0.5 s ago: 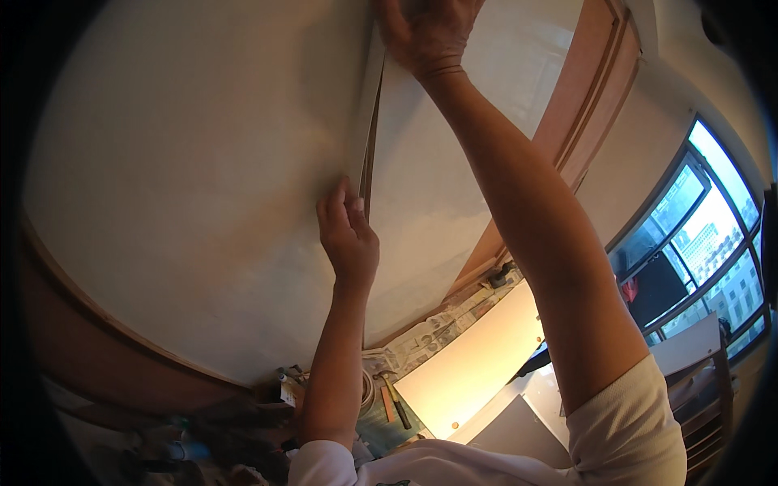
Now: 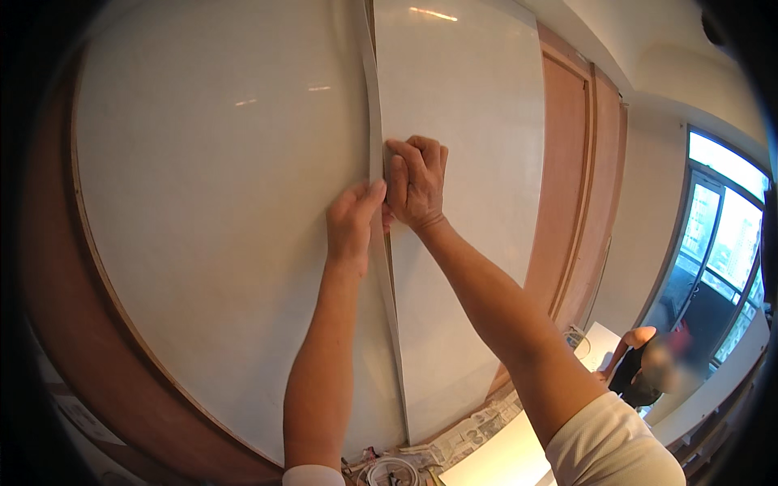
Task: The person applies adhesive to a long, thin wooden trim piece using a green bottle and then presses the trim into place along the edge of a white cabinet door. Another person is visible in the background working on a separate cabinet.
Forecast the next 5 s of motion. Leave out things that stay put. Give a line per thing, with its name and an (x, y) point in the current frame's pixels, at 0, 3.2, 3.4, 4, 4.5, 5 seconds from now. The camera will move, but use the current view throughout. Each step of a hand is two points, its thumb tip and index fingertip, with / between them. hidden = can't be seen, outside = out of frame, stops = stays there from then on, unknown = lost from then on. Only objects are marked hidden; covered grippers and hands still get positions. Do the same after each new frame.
long thin cream edge trim strip: (377, 170) hidden hidden outside outside outside
right hand: (398, 157)/(395, 141) outside/(381, 483) (465, 444)/(437, 444) outside outside outside

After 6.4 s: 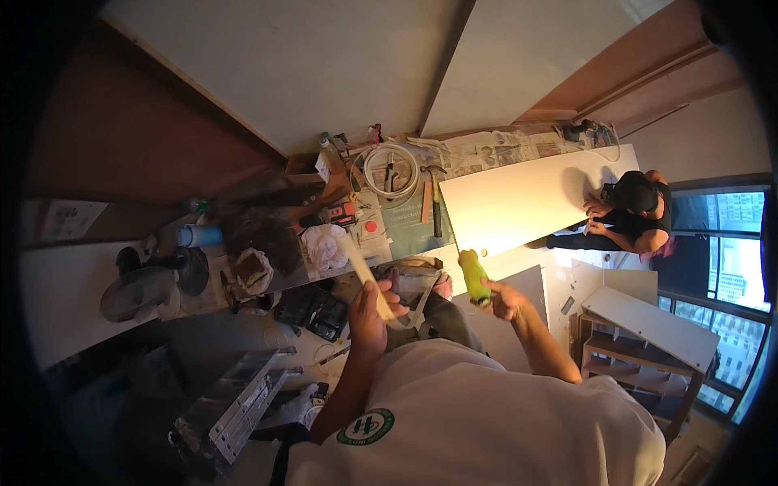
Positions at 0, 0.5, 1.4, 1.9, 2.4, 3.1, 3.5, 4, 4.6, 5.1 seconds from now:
long thin cream edge trim strip: (379, 298) (451, 232) (562, 269) (604, 297) (605, 294) (609, 274) (617, 284) (621, 276) (613, 275) (599, 280)
green plastic glue bottle: (474, 277) (536, 262) (717, 291) (736, 309) (725, 300) (740, 303) (740, 332) (742, 288) (743, 292) (693, 299)
left hand: (369, 285)/(388, 286) (423, 161)/(468, 174) (543, 284)/(546, 264) (594, 312)/(589, 292) (598, 306)/(591, 295) (588, 290)/(585, 281) (602, 297)/(599, 287) (610, 288)/(605, 277) (592, 287)/(593, 279) (573, 294)/(574, 280)
right hand: (483, 277)/(474, 282) (529, 291)/(519, 266) (696, 311)/(700, 260) (684, 324)/(717, 295) (683, 323)/(719, 293) (756, 309)/(748, 273) (702, 321)/(720, 305) (695, 291)/(725, 266) (729, 288)/(734, 261) (715, 310)/(703, 270)

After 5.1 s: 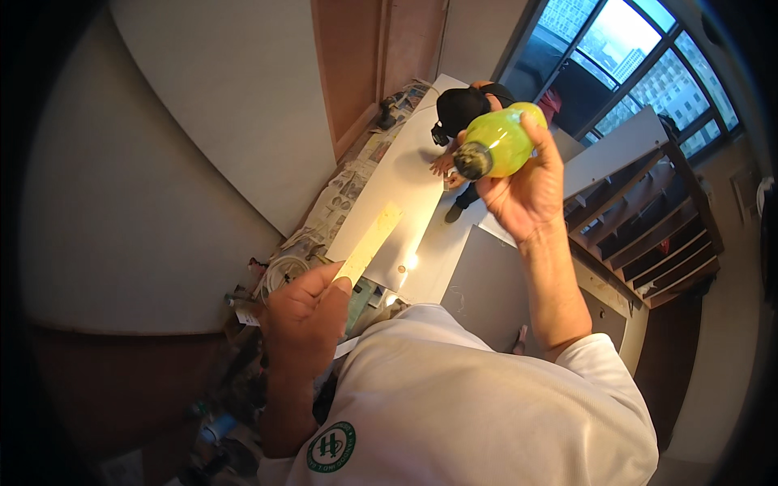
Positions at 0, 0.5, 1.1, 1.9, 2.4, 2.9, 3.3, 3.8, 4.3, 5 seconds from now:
long thin cream edge trim strip: (367, 247) (408, 250) (416, 247) (413, 250) (432, 281) (437, 268) (445, 273) (477, 286) (495, 299) (494, 297)
green plastic glue bottle: (501, 141) (502, 174) (529, 209) (484, 312) (493, 311) (512, 280) (519, 277) (560, 298) (610, 288) (613, 282)
left hand: (342, 282)/(351, 267) (385, 278)/(394, 264) (395, 274)/(404, 274) (405, 264)/(410, 285) (422, 284)/(415, 316) (426, 265)/(425, 304) (438, 271)/(440, 295) (462, 287)/(451, 314) (482, 299)/(467, 328) (482, 299)/(470, 327)
right hand: (531, 117)/(489, 108) (529, 152)/(492, 151) (552, 199)/(528, 194) (498, 307)/(477, 298) (505, 304)/(489, 297) (525, 274)/(508, 269) (532, 270)/(514, 267) (571, 299)/(561, 286) (555, 302)/(603, 258) (558, 290)/(604, 251)

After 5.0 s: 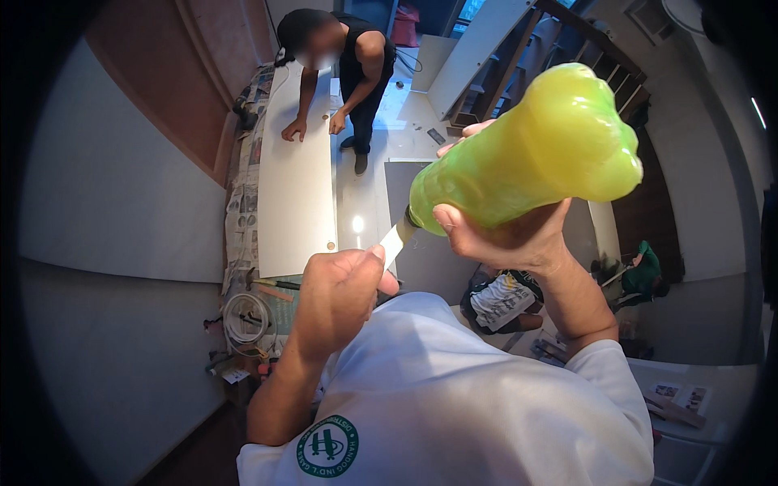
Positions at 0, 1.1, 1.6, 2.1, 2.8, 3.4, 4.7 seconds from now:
long thin cream edge trim strip: (391, 244) (369, 207) (366, 220) (353, 212) (353, 221) (347, 216) (362, 225)
green plastic glue bottle: (523, 156) (507, 78) (466, 108) (540, 42) (492, 112) (486, 74) (464, 91)
left hand: (377, 255)/(387, 289) (346, 225)/(365, 264) (351, 231)/(371, 267) (324, 242)/(346, 276) (336, 233)/(359, 272) (321, 247)/(341, 286) (345, 243)/(363, 279)
right hand: (455, 201)/(488, 123) (412, 172)/(423, 79) (402, 182)/(394, 149) (440, 105)/(476, 17) (393, 212)/(378, 126) (478, 77)/(469, 53) (394, 196)/(374, 115)

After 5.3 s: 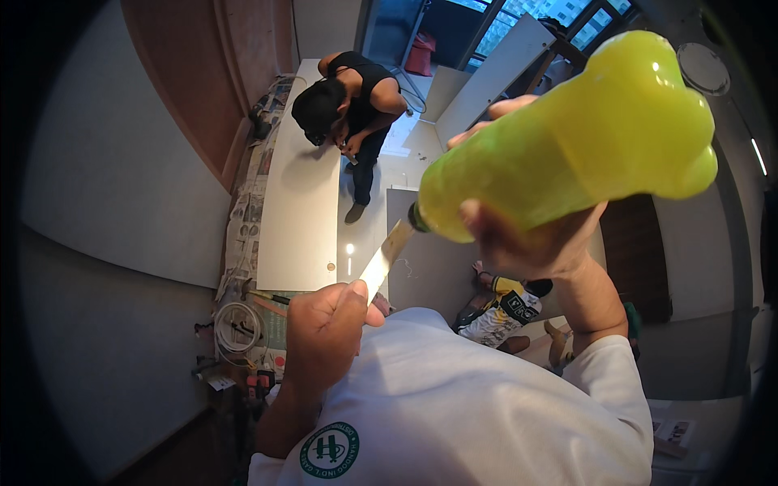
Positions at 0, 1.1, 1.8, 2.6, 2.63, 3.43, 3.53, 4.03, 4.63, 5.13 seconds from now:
long thin cream edge trim strip: (382, 261) (373, 256) (369, 262) (360, 272) (359, 271) (370, 262) (372, 263) (368, 282) (369, 271) (368, 269)
green plastic glue bottle: (562, 140) (551, 123) (513, 152) (498, 211) (496, 192) (532, 138) (526, 143) (496, 182) (490, 171) (490, 172)
left hand: (355, 287)/(372, 323) (345, 284)/(364, 321) (347, 284)/(366, 315) (348, 283)/(367, 314) (345, 283)/(366, 313) (348, 283)/(367, 318) (355, 279)/(372, 315) (354, 281)/(373, 307) (358, 281)/(370, 276) (357, 274)/(368, 285)
right hand: (458, 214)/(488, 117) (457, 177)/(504, 85) (412, 231)/(403, 162) (399, 263)/(398, 172) (398, 260)/(398, 170) (452, 200)/(493, 100) (431, 228)/(471, 120) (410, 239)/(401, 188) (407, 246)/(406, 170) (403, 249)/(391, 211)

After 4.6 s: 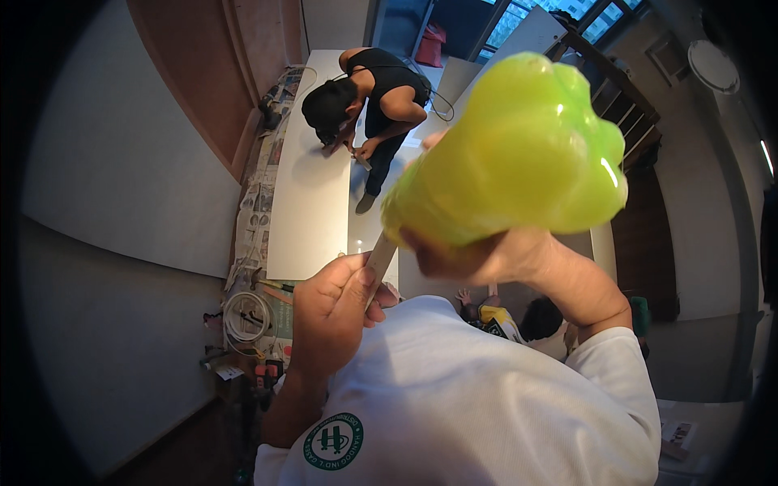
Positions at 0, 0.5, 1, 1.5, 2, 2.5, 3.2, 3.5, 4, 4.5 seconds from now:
long thin cream edge trim strip: (381, 258) (380, 255) (384, 231) (380, 258) (383, 239) (382, 245) (380, 244) (382, 242) (381, 234) (376, 243)
green plastic glue bottle: (504, 156) (504, 157) (527, 114) (500, 173) (495, 118) (506, 113) (487, 111) (476, 108) (497, 102) (483, 122)
right hand: (420, 231)/(420, 152) (415, 234)/(404, 195) (456, 168)/(481, 94) (418, 236)/(416, 166) (423, 189)/(436, 132) (429, 193)/(447, 111) (413, 204)/(415, 157) (411, 200)/(417, 160) (436, 151)/(448, 81) (407, 219)/(407, 178)

